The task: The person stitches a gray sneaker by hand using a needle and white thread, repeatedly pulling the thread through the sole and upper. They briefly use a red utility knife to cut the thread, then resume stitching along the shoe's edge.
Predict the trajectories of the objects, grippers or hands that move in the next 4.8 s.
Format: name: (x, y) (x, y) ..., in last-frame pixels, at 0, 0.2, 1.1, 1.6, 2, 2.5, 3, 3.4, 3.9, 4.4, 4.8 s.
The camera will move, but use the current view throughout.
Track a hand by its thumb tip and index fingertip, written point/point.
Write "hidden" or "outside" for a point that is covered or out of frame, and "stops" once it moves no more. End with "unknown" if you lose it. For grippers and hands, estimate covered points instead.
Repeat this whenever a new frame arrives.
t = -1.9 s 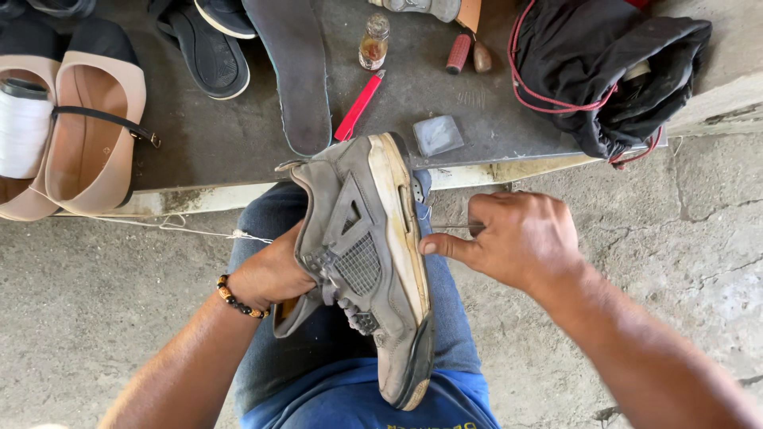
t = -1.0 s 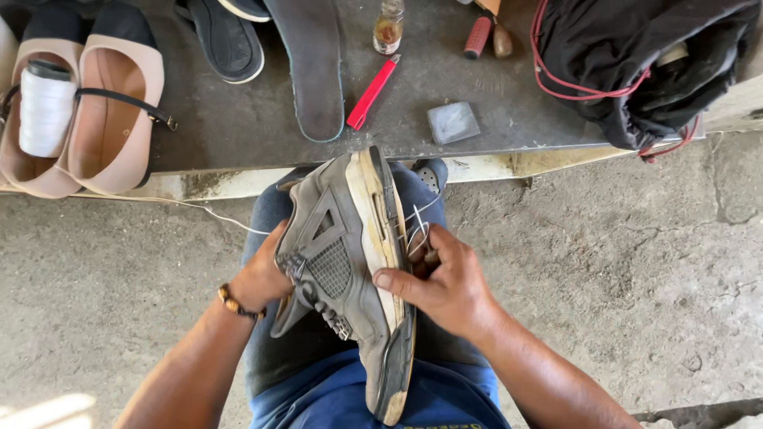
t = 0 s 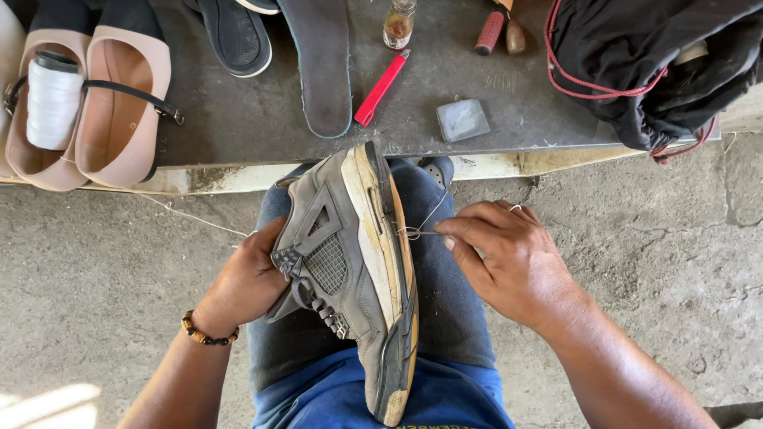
gray sneaker: (352, 272) (353, 271) (351, 267) (351, 267) (356, 265) (351, 264) (357, 265) (357, 250) (351, 246) (359, 253) (366, 269)
stitching awl needle: (446, 235) (558, 270) (420, 231) (481, 217) (437, 249) (433, 254) (444, 250) (442, 242) (408, 246) (433, 237) (437, 246)
white thread: (221, 228) (463, 224) (213, 221) (420, 226) (241, 215) (241, 215) (241, 215) (241, 215) (241, 215) (203, 205) (201, 211)
left hand: (313, 267)/(308, 248) (284, 259)/(285, 264) (286, 253)/(270, 261) (235, 242)/(253, 224) (344, 299)/(351, 233) (330, 294)/(340, 238) (348, 306)/(362, 240) (366, 300)/(380, 259) (368, 293)/(375, 264) (280, 239)/(287, 227) (310, 222)/(316, 212)
right hand: (450, 245)/(440, 239) (565, 274)/(555, 298) (381, 270)/(428, 260) (453, 236)/(468, 240) (471, 281)/(441, 260) (437, 272)/(418, 249) (454, 267)/(427, 253) (448, 256)/(420, 250) (415, 254)/(406, 255) (429, 245)/(428, 248) (433, 253)/(437, 259)

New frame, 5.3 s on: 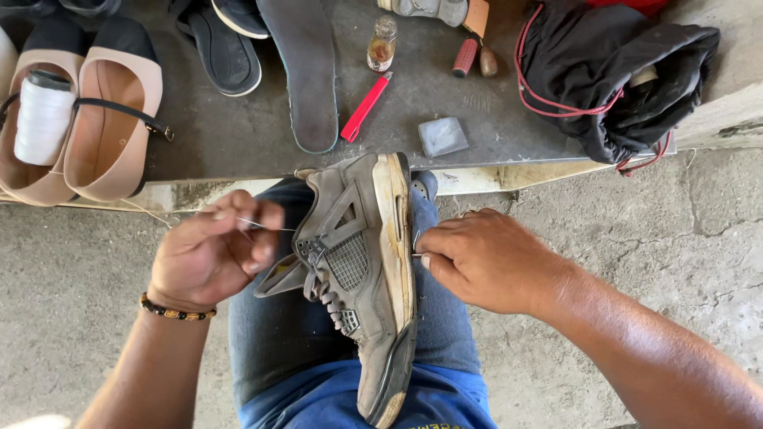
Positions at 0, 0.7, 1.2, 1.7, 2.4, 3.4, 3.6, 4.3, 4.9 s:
gray sneaker: (365, 274) (367, 278) (370, 274) (360, 276) (347, 271) (350, 268) (345, 272) (341, 274) (346, 266)
stitching awl needle: (420, 254) (430, 260) (476, 239) (429, 253) (434, 257) (439, 231) (474, 251) (415, 249) (434, 275)
white thread: (265, 226) (243, 229) (245, 236) (248, 238) (410, 250) (253, 258) (226, 227) (260, 234) (243, 226)
left hand: (249, 219)/(260, 227) (354, 301)/(368, 265) (361, 292)/(371, 250) (318, 240)/(308, 242) (277, 248)/(276, 229) (177, 263)/(179, 295) (269, 281)/(285, 267) (254, 241)/(230, 256) (340, 304)/(349, 240)
right hand: (429, 259)/(431, 269) (415, 277)/(428, 279) (434, 274)/(480, 268) (404, 296)/(423, 287) (437, 261)/(422, 259) (429, 253)/(419, 216) (455, 258)/(424, 251) (390, 279)/(414, 274) (442, 297)/(423, 268)

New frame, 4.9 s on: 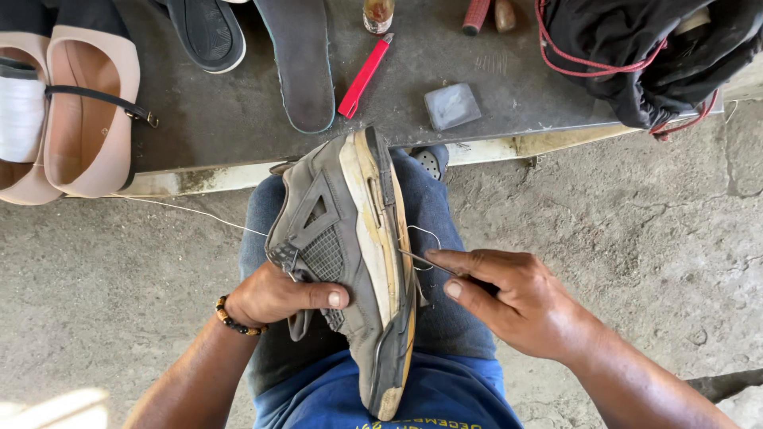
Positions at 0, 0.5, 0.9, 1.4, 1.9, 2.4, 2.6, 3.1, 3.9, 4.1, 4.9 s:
gray sneaker: (348, 260) (347, 259) (354, 260) (349, 255) (358, 251) (366, 260) (365, 269) (373, 259) (381, 264) (369, 267) (348, 271)
stitching awl needle: (444, 269) (443, 269) (442, 257) (413, 258) (430, 250) (437, 247) (438, 255) (428, 245) (481, 244) (442, 255) (428, 268)
white thread: (232, 224) (232, 224) (232, 224) (232, 224) (232, 224) (232, 224) (216, 215) (151, 204) (248, 226) (247, 225) (236, 234)
left hand: (343, 302)/(351, 230) (338, 301)/(344, 228) (359, 309)/(372, 251) (371, 304)/(379, 279) (353, 305)/(372, 254) (237, 238)/(220, 217) (337, 245)/(355, 236) (261, 208)/(273, 206) (359, 295)/(377, 256) (351, 295)/(368, 256) (207, 230)/(193, 252)
right hand: (452, 293)/(432, 261) (448, 288)/(428, 262) (459, 272)/(427, 259) (423, 267)/(410, 266) (425, 263)/(424, 261) (435, 264)/(431, 258) (433, 268)/(430, 267) (430, 263)/(449, 273) (437, 278)/(493, 262) (442, 278)/(456, 294) (403, 294)/(423, 294)

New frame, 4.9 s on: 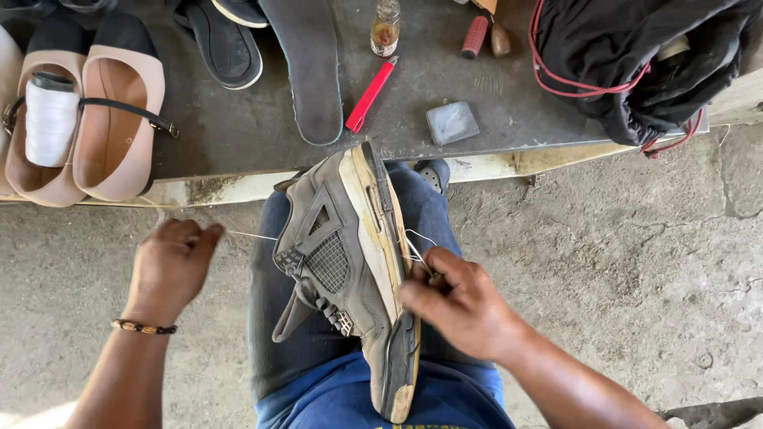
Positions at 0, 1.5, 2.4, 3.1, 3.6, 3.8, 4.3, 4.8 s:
stitching awl needle: (429, 272) (437, 242) (431, 236) (415, 263) (524, 232) (478, 258) (442, 282) (443, 278)
white thread: (248, 235) (236, 223) (225, 222) (214, 210) (253, 252) (254, 239) stops
left hand: (219, 233)/(204, 255) (302, 277)/(317, 272) (234, 261)/(233, 273) (276, 248)/(252, 261) (232, 246)/(238, 231) (324, 314)/(346, 241) (340, 308)/(352, 239) (344, 311)/(353, 238)
right hand: (405, 296)/(424, 296) (448, 257)/(431, 243) (428, 256)/(421, 234) (385, 296)/(428, 289) (515, 243)/(502, 231) (492, 281)/(461, 260) (447, 303)/(429, 276) (448, 293)/(426, 273)

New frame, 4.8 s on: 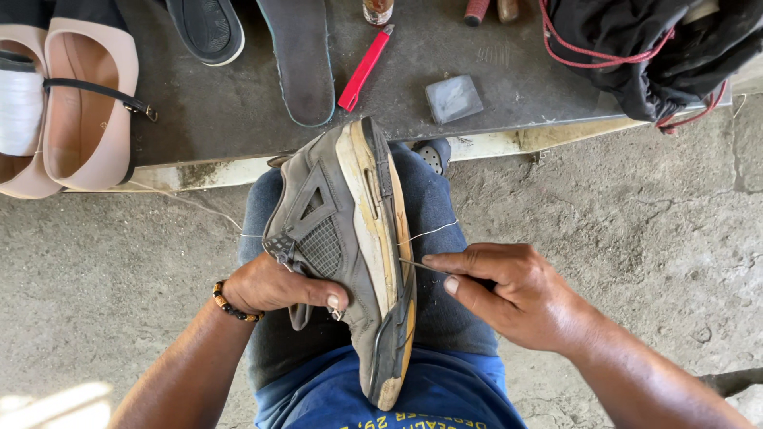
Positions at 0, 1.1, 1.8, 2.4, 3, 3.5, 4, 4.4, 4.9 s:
gray sneaker: (346, 253) (353, 247) (371, 257) (394, 255) (379, 254) (334, 279) stops
stitching awl needle: (444, 272) (432, 252) (433, 257) (458, 250) (446, 252) (423, 251) (395, 249) (395, 249) (413, 248)
white thread: (241, 229) (241, 229) (208, 210) (267, 236) (223, 209) (280, 222) (230, 201) (184, 236) (265, 201)
left hand: (340, 306)/(348, 229) (338, 303)/(355, 258) (306, 260)/(320, 262) (205, 240)/(214, 248) (127, 233)/(138, 229) (240, 248)/(259, 247) (71, 228)/(81, 203) outside (204, 229)/(210, 194)
right hand: (450, 288)/(425, 267) (426, 268)/(414, 261) (444, 269)/(437, 265) (467, 261)/(459, 260) (451, 264)/(441, 255) (294, 279)/(263, 220) (354, 187)/(348, 192) (360, 205)/(358, 206) (319, 212)/(319, 214)

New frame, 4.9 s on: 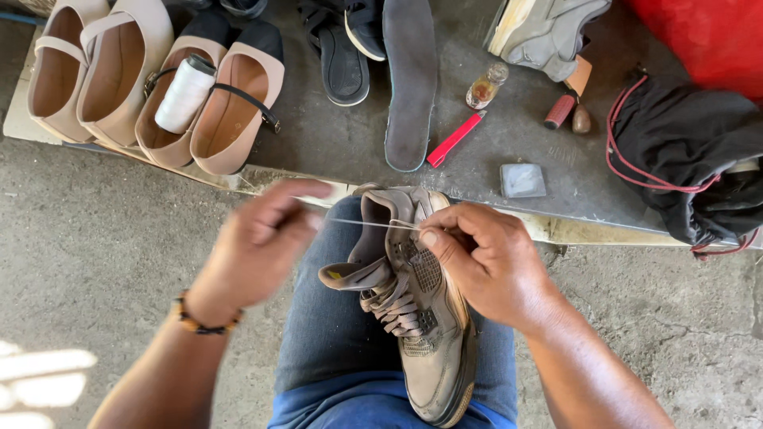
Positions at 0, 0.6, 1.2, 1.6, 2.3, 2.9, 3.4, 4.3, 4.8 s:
gray sneaker: (420, 296) (417, 299) (432, 293) (436, 289) (435, 298) (401, 302) (404, 293) (405, 294) (412, 293)
stitching awl needle: (473, 296) (476, 301) (496, 312) (492, 308) (500, 318) (621, 310) (474, 315) (547, 321) (491, 278)
white thread: (364, 223) (335, 258) (360, 235) (308, 214) (331, 238) (504, 307) (300, 241) (493, 304) (299, 229)
left hand: (323, 231)/(337, 205) (361, 249)/(379, 250) (355, 234)/(355, 241) (411, 245)/(431, 259) (406, 306)/(430, 314) (380, 330)/(398, 315) (262, 231)/(238, 257) (333, 285)/(334, 291) (317, 280)/(327, 273)
right hand: (423, 243)/(420, 245) (476, 312)/(474, 299) (501, 320)/(506, 325) (499, 321)/(516, 335) (480, 328)/(513, 344) (567, 316)/(576, 352) (440, 343)/(473, 348) (540, 337)/(530, 349) (490, 300)/(495, 317)

